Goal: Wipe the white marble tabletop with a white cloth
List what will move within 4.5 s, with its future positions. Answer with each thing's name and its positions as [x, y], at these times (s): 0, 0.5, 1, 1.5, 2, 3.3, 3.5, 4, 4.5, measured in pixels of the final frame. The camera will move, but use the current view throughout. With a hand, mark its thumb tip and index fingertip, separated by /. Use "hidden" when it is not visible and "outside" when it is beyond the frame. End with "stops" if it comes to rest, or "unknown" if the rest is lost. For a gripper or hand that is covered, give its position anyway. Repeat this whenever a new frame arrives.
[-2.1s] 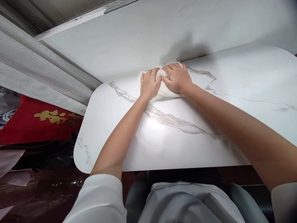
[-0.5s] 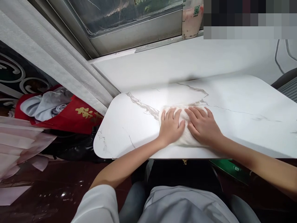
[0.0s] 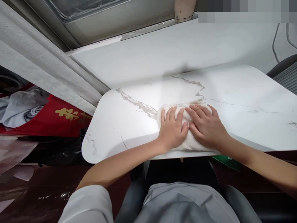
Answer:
white cloth: [187, 127] [178, 92] [176, 84] [176, 83] [182, 90] [199, 100] [195, 88] [192, 83] [193, 87]
left hand: [186, 122]/[184, 110] [175, 87]/[176, 82] [172, 77]/[174, 74] [172, 77]/[174, 73] [177, 87]/[177, 81] [196, 93]/[196, 85] [193, 82]/[193, 77] [188, 76]/[190, 72] [189, 82]/[189, 77]
right hand: [190, 122]/[183, 110] [181, 88]/[177, 83] [178, 76]/[176, 75] [178, 76]/[176, 74] [185, 86]/[181, 81] [202, 94]/[198, 87] [200, 84]/[196, 78] [194, 73]/[193, 72] [196, 82]/[193, 77]

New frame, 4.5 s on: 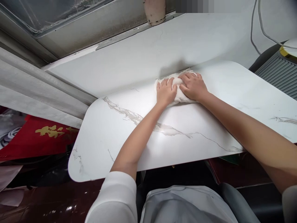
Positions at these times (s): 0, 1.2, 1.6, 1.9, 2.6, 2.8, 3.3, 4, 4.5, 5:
white cloth: [179, 89] [206, 120] [198, 98] [193, 85] [190, 77] [190, 78] [198, 95] [222, 129] [233, 121] [222, 92]
left hand: [173, 85]/[174, 78] [204, 114]/[199, 101] [195, 91]/[193, 84] [189, 81]/[188, 75] [186, 71]/[186, 67] [185, 73]/[185, 68] [194, 90]/[191, 82] [221, 124]/[214, 108] [230, 112]/[227, 101] [217, 86]/[216, 79]
right hand: [181, 83]/[177, 78] [209, 111]/[202, 103] [201, 91]/[195, 85] [195, 80]/[191, 76] [193, 70]/[191, 66] [193, 71]/[191, 66] [202, 89]/[198, 82] [230, 122]/[223, 111] [240, 110]/[235, 102] [227, 85]/[222, 78]

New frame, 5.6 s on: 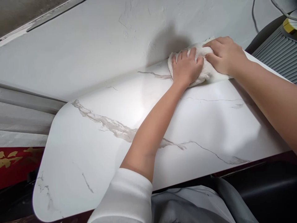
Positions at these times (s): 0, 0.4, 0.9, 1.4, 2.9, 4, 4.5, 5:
white cloth: [202, 65] [196, 62] [197, 68] [213, 97] [172, 90] [163, 74] [163, 85] [164, 135]
left hand: [197, 56]/[196, 50] [192, 52]/[191, 46] [194, 62]/[189, 54] [209, 89]/[205, 78] [166, 85]/[166, 76] [157, 66]/[159, 58] [156, 83]/[157, 73] [158, 129]/[157, 114]
right hand: [207, 55]/[202, 47] [201, 49]/[199, 44] [201, 60]/[198, 52] [219, 91]/[214, 78] [174, 85]/[170, 75] [158, 61]/[159, 58] [167, 79]/[164, 71] [168, 130]/[166, 111]

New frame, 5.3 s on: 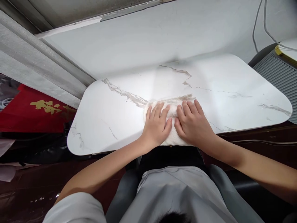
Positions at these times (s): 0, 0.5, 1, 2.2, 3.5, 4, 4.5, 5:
white cloth: [172, 122] [163, 104] [156, 83] [155, 77] [137, 122] [131, 93] [129, 81] [129, 80]
left hand: [169, 118]/[169, 107] [158, 97]/[162, 94] [152, 77]/[155, 74] [150, 73]/[153, 69] [131, 118]/[133, 109] [125, 89]/[127, 84] [123, 76]/[126, 73] [123, 74]/[126, 71]
right hand: [176, 118]/[178, 107] [165, 98]/[163, 97] [156, 77]/[155, 76] [155, 72]/[152, 67] [137, 117]/[133, 107] [130, 88]/[128, 84] [127, 75]/[128, 73] [124, 70]/[129, 71]

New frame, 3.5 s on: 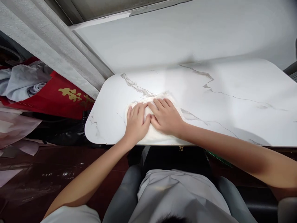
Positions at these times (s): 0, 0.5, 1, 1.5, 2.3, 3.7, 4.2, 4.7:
white cloth: [151, 120] [146, 90] [146, 78] [146, 76] [144, 112] [129, 85] [129, 78] [130, 81]
left hand: [147, 115]/[149, 106] [142, 85]/[145, 81] [141, 73]/[144, 70] [141, 70]/[144, 68] [137, 109]/[141, 100] [124, 81]/[126, 77] [126, 69]/[127, 70] [126, 74]/[126, 72]
right hand: [152, 114]/[149, 105] [147, 85]/[145, 81] [146, 72]/[146, 70] [143, 67]/[147, 68] [140, 109]/[141, 98] [132, 76]/[132, 77] [128, 65]/[130, 69] [126, 70]/[131, 73]

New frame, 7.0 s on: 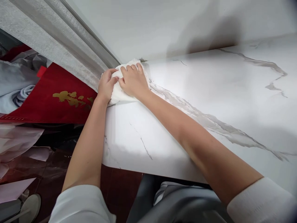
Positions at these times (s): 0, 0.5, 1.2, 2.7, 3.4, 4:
white cloth: [124, 82] [128, 74] [127, 85] [134, 125] [150, 80] [151, 70]
left hand: [116, 78]/[118, 72] [121, 68]/[123, 62] [121, 81]/[122, 73] [127, 118]/[129, 108] [143, 75]/[144, 68] [144, 62]/[145, 57]
right hand: [118, 74]/[122, 73] [121, 60]/[126, 63] [125, 79]/[128, 74] [132, 122]/[131, 109] [150, 73]/[148, 68] [154, 58]/[153, 59]

